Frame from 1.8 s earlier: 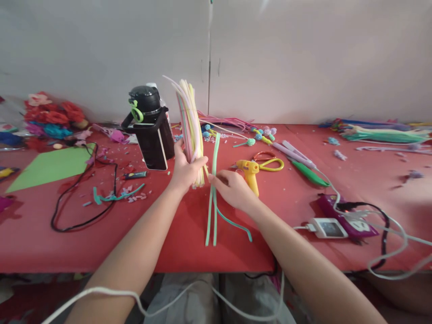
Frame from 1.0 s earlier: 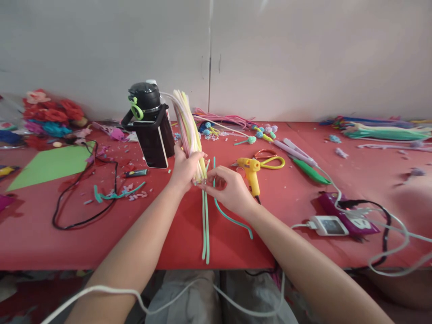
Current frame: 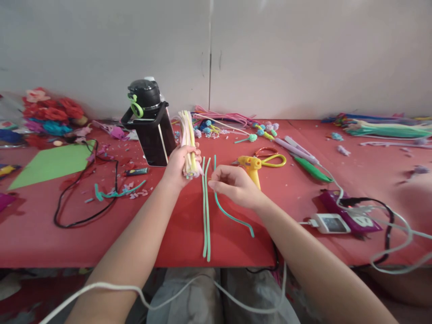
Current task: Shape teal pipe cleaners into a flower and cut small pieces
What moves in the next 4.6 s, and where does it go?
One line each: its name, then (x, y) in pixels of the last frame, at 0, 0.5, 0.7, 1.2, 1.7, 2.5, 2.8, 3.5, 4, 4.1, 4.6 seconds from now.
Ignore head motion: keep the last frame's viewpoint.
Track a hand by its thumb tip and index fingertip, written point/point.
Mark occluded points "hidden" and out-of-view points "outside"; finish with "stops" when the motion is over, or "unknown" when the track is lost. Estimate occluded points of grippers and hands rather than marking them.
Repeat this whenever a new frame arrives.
bundle of pastel pipe cleaners: (189, 144) (191, 148) (192, 147) (198, 146) (199, 148) (200, 148) (200, 147) (198, 144) (200, 139) (199, 138) (202, 145)
thin rubber band: hidden (210, 179) (212, 166) (220, 175) (221, 176) (224, 177) (222, 172) hidden hidden hidden hidden
left hand: (197, 150)/(197, 144) (200, 151)/(199, 147) (202, 152)/(200, 148) (209, 157)/(206, 153) (209, 158)/(206, 153) (210, 159)/(205, 153) (209, 158)/(205, 152) (208, 147)/(213, 146) (223, 154)/(220, 150) (224, 156)/(222, 153) (223, 155)/(223, 156)
right hand: (209, 184)/(216, 187) (216, 173)/(221, 179) (219, 168)/(223, 173) (217, 167)/(219, 169) (222, 166)/(225, 169) (229, 163)/(232, 164) (226, 161)/(226, 164) (201, 182)/(216, 166) (210, 166)/(222, 164) (214, 162)/(222, 164) (219, 161)/(218, 162)

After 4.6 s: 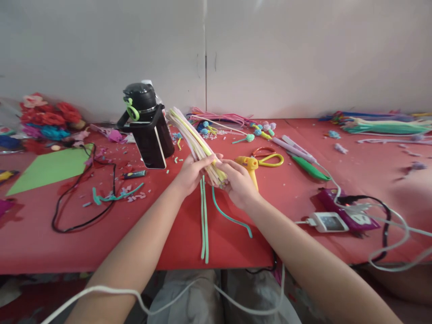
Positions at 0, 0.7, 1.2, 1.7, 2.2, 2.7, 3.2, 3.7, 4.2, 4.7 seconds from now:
bundle of pastel pipe cleaners: (198, 147) (204, 141) (205, 142) (204, 146) (203, 145) (201, 150) (185, 136) stops
light green pipe cleaner: hidden hidden hidden hidden hidden hidden hidden (199, 187) (199, 195) (197, 202)
left hand: (219, 157)/(219, 157) (204, 143)/(207, 152) (208, 151)/(206, 160) (204, 149)/(204, 153) (209, 156)/(199, 162) (213, 152)/(215, 156) (204, 150)/(196, 144) (203, 150)/(196, 148) stops
right hand: (215, 162)/(215, 164) (220, 163)/(219, 161) (221, 164)/(221, 161) (220, 165)/(218, 162) (219, 166)/(218, 161) (210, 177)/(208, 174) (202, 180)/(206, 188) (202, 193)/(205, 198) (196, 189)/(205, 198) (193, 189)/(201, 202)

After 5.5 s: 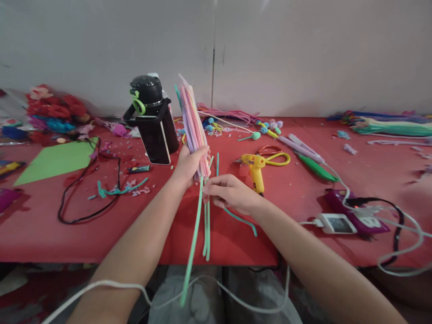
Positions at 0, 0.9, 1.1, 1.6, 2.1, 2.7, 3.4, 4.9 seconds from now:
bundle of pastel pipe cleaners: (194, 130) (181, 110) (185, 112) (189, 132) (193, 109) (234, 127) stops
light green pipe cleaner: (196, 232) (213, 192) (191, 210) stops
left hand: (211, 146)/(202, 146) (199, 141)/(192, 133) (199, 142)/(193, 135) (200, 147)/(195, 144) (219, 109)/(212, 111) (196, 159)/(193, 160) (188, 172)/(186, 174) (171, 164)/(173, 167)
right hand: (201, 189)/(205, 199) (215, 164)/(221, 175) (213, 174)/(209, 178) (213, 180)/(211, 183) (211, 182)/(209, 183) (215, 175)/(216, 178) (217, 164)/(220, 165) (197, 154)/(192, 153)

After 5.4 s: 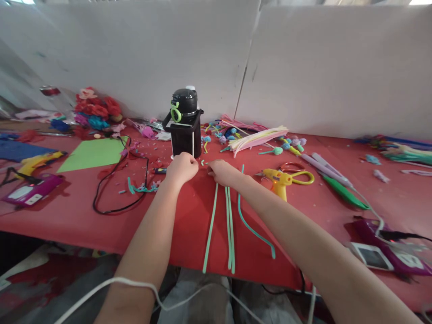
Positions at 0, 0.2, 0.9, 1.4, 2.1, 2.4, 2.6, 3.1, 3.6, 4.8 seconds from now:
teal pipe cleaner: (245, 223) (245, 223) (245, 223) (245, 223) (245, 223) (245, 223) (245, 223) (248, 224) (254, 208) (229, 166)
left hand: (195, 164)/(196, 172) (195, 164)/(196, 169) (195, 169)/(194, 175) (194, 171)/(197, 169) (213, 165)/(212, 161) (210, 177)/(210, 171) (208, 185)/(210, 177) (233, 174)/(222, 168) (246, 158)/(243, 169) (226, 141)/(221, 143)
right hand: (212, 175)/(209, 175) (216, 160)/(209, 156) (232, 188)/(234, 195) (231, 192)/(235, 201) (226, 200)/(228, 206) (226, 203)/(229, 209) (228, 198)/(232, 206) (244, 198)/(241, 192) (247, 188)/(250, 184) (235, 217)/(259, 227)

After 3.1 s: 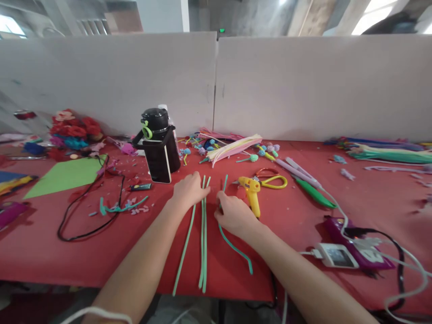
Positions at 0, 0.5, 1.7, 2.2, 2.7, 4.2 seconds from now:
teal pipe cleaner: (225, 238) (223, 221) (193, 182) (170, 161) (225, 166) (214, 157)
left hand: (210, 186)/(200, 181) (215, 171)/(216, 182) (194, 157)/(192, 159) (163, 143)/(160, 144) (208, 167)/(207, 165) (216, 176)/(213, 177)
right hand: (221, 210)/(219, 204) (218, 201)/(220, 197) (201, 232)/(225, 241) (204, 201)/(214, 212) (210, 192)/(211, 199) (218, 194)/(212, 191)

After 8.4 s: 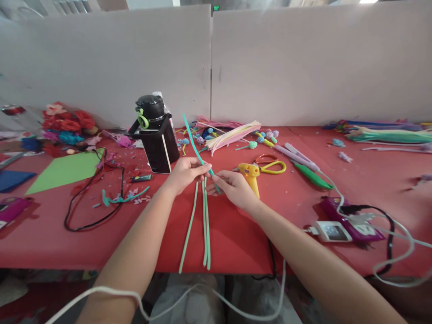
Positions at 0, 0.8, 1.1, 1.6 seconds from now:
left hand: (215, 166)/(209, 171) (219, 175)/(210, 176) (219, 170)/(211, 175) (217, 174)/(213, 174)
right hand: (211, 176)/(211, 182) (211, 177)/(213, 186) (214, 176)/(220, 188) (215, 175)/(223, 189)

